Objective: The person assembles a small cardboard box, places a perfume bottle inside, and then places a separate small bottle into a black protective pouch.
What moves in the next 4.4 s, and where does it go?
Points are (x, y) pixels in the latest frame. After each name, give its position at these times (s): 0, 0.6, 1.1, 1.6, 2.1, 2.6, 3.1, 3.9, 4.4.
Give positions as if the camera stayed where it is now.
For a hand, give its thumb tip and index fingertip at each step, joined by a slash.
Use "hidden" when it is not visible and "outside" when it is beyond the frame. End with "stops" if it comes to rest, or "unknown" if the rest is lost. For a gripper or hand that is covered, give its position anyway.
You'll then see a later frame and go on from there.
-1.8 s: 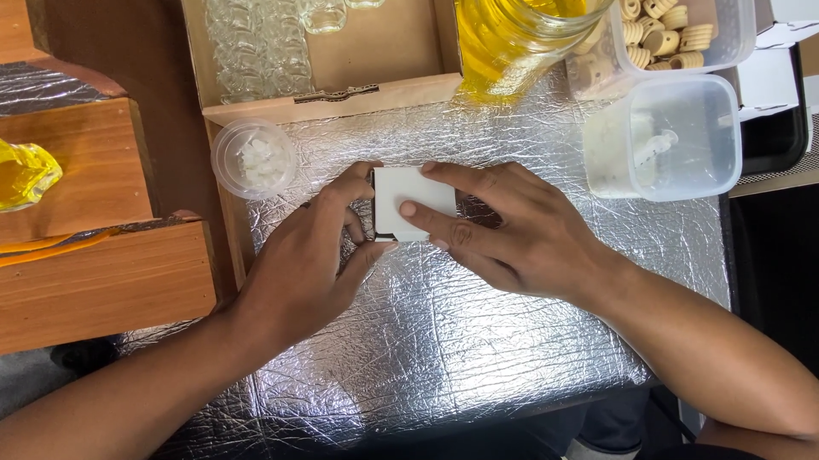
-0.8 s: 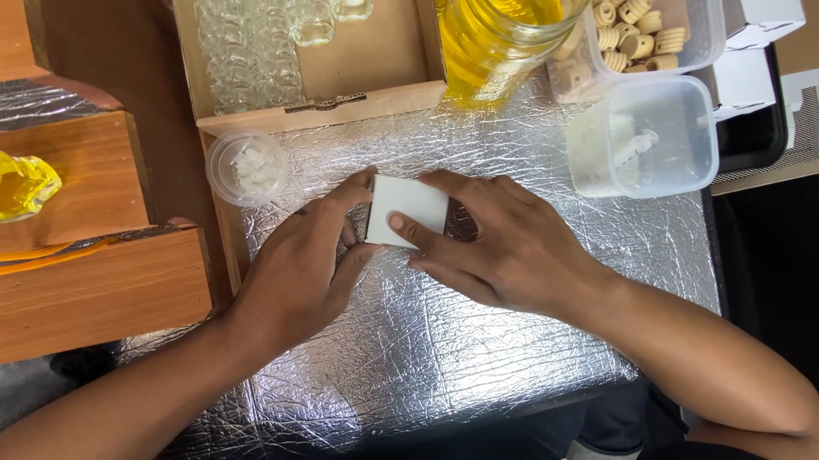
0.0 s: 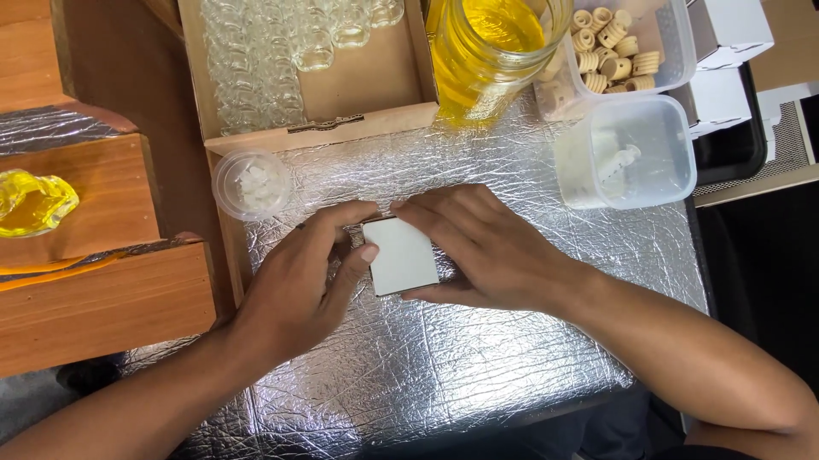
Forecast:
small white cardboard box: (401, 256) (394, 247) (400, 254) (395, 260) (377, 219) (389, 221) (393, 229) (393, 228) (399, 225)
left hand: (368, 252)/(369, 209) (367, 254)/(360, 207) (383, 281)/(391, 236) (372, 265)/(380, 241) (371, 253)/(352, 223) (366, 244)/(372, 223) (362, 251)/(382, 236) (369, 251)/(369, 203) (386, 275)/(368, 193)
right hand: (407, 302)/(396, 212) (406, 290)/(408, 206) (411, 292)/(412, 220) (402, 295)/(405, 226) (435, 229)/(434, 224) (413, 266)/(423, 205) (418, 276)/(433, 188) (417, 272)/(429, 185) (423, 267)/(427, 168)

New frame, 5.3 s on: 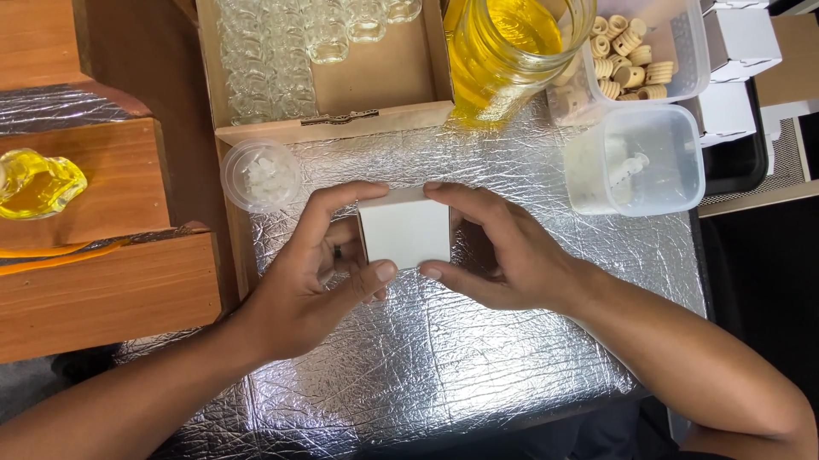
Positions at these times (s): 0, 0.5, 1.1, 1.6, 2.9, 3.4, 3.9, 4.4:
small white cardboard box: (404, 229) (395, 233) (422, 248) outside (756, 100) stops
left hand: (390, 273)/(381, 192) (396, 277)/(399, 231) (403, 307)/(414, 282) (421, 318)/(459, 258) (417, 308)/(448, 254) stops
right hand: (428, 271)/(436, 193) (441, 243)/(417, 221) (428, 287)/(412, 241) outside (732, 109)/(809, 99) (730, 115)/(802, 102) (729, 115)/(811, 94) (725, 116)/(810, 95)

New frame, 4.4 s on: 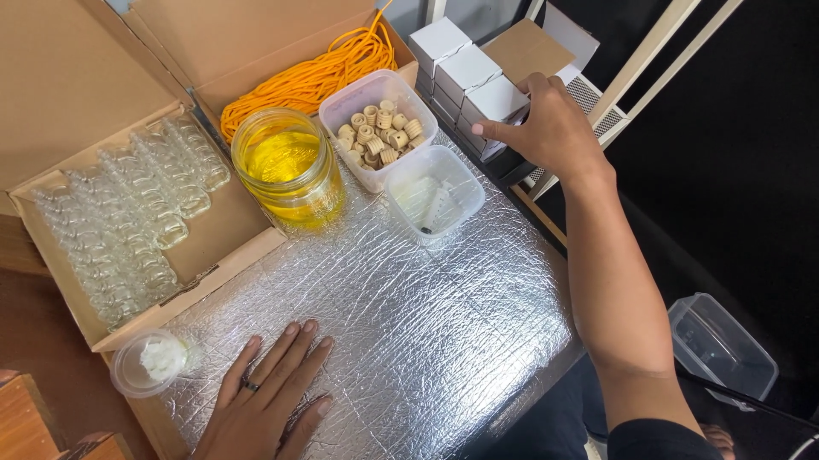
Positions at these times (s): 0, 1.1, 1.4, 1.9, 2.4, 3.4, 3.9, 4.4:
small clear glass bottle: hidden hidden hidden hidden (131, 305) (283, 369) (300, 337) (294, 335)
left hand: (324, 401)/(328, 340) (325, 400)/(328, 342) (320, 406)/(322, 347) (311, 414)/(312, 357) (303, 419)/(310, 364) (270, 377)/(280, 362) (219, 444)/(205, 420) outside
right hand: (475, 133)/(522, 90) (506, 70)/(528, 62) (533, 77)/(529, 83) (160, 321)/(143, 315) (128, 309)/(130, 311) (308, 386)/(285, 371) (315, 347)/(290, 326) (312, 350)/(289, 327)

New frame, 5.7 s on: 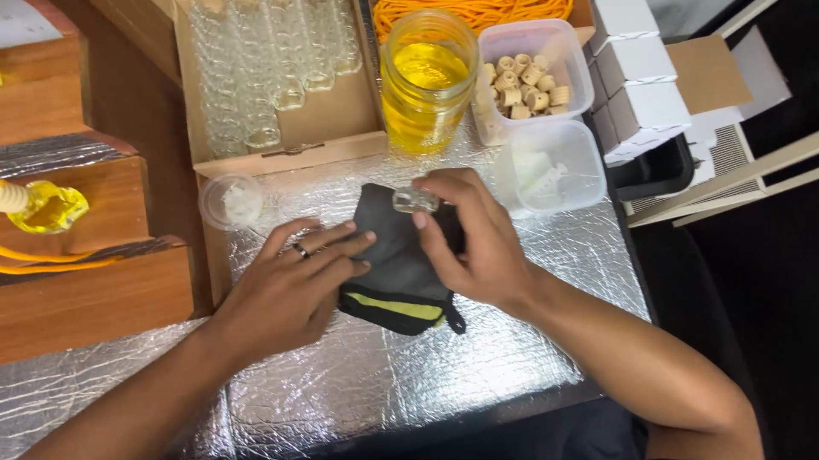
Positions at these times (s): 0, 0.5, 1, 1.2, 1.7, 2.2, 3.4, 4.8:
small clear glass bottle: (415, 201) (377, 285) (399, 236) (405, 226) (390, 213) (386, 185) (348, 234) (329, 267)
dark gray and yellow cloth pouch: (399, 262) (341, 267) (369, 262) (379, 265) (384, 249) (386, 235) (382, 220) (383, 221)
left hand: (334, 281)/(362, 274) (338, 279)/(346, 275) (338, 291)/(345, 284) (344, 311)/(363, 298) (332, 275)/(345, 262) (333, 280)/(347, 256) (317, 260)/(333, 230) (341, 279)/(348, 264)
right hand: (419, 214)/(417, 181) (384, 295)/(366, 276) (396, 247)/(392, 232) (404, 239)/(396, 217) (388, 235)/(375, 190) (393, 196)/(374, 172) (371, 250)/(359, 231) (337, 280)/(332, 265)

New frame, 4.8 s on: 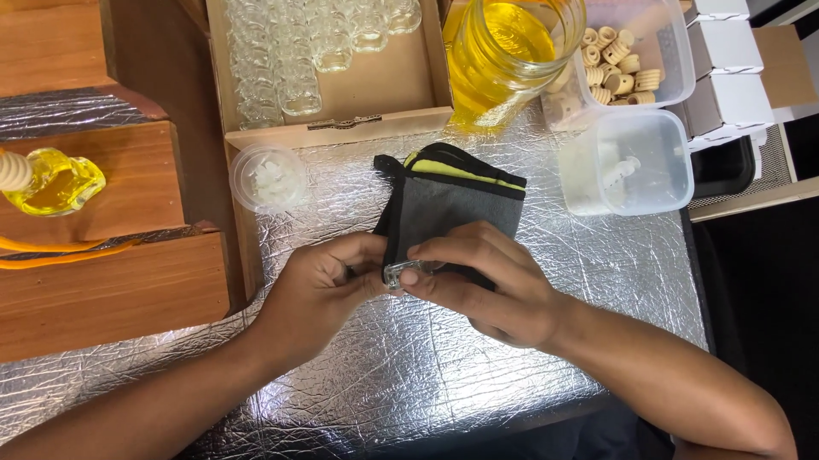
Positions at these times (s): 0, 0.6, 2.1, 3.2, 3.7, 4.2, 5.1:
right hand: (411, 290)/(410, 274) (403, 300)/(398, 283) (413, 282)/(397, 261) (421, 286)/(404, 265) (410, 287)/(400, 277) (409, 292)/(402, 283) (426, 276)/(426, 262)

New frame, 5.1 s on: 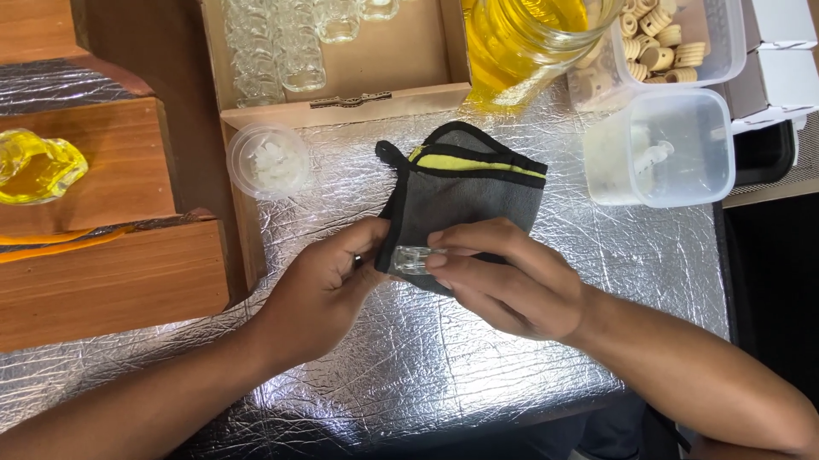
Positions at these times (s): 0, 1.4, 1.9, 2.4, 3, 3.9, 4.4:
small clear glass bottle: (415, 261) (403, 261) (414, 244) (418, 237) (427, 258) (416, 294) (426, 290)
dark gray and yellow cloth pouch: (462, 204) (457, 211) (456, 212) (451, 212) (453, 211) (451, 218) (455, 226)
left hand: (394, 265)/(422, 241) (404, 272)/(422, 249) (394, 261)/(395, 256) (393, 261)/(383, 254) (403, 276)/(421, 257) (400, 280)/(409, 275) (396, 271)/(412, 264)
right hand: (438, 272)/(440, 259) (434, 294)/(418, 254) (443, 273)/(436, 250) (442, 266)/(436, 233) (435, 281)/(439, 236) (434, 317)/(417, 293) (466, 288)/(420, 270)

